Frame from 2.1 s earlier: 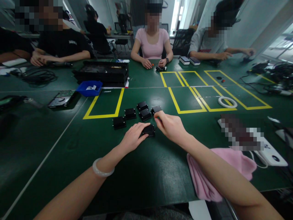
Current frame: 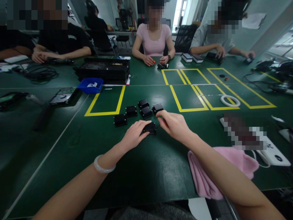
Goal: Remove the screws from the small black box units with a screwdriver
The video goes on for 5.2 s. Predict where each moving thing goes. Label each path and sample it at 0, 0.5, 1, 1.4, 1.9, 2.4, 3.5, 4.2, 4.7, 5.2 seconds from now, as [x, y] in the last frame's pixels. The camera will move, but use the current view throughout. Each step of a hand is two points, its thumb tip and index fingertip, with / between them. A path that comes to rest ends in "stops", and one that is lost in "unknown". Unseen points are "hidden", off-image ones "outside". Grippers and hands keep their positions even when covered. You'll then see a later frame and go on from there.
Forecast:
small screwdriver: hidden [162, 120] [163, 120] [164, 120] [167, 120] [169, 123] stops
right hand: [158, 118]/[157, 118] [157, 118]/[159, 119] [159, 118]/[158, 117] [159, 117]/[160, 118] [163, 115]/[164, 121] [169, 117]/[166, 118] [166, 117]/[168, 120] stops

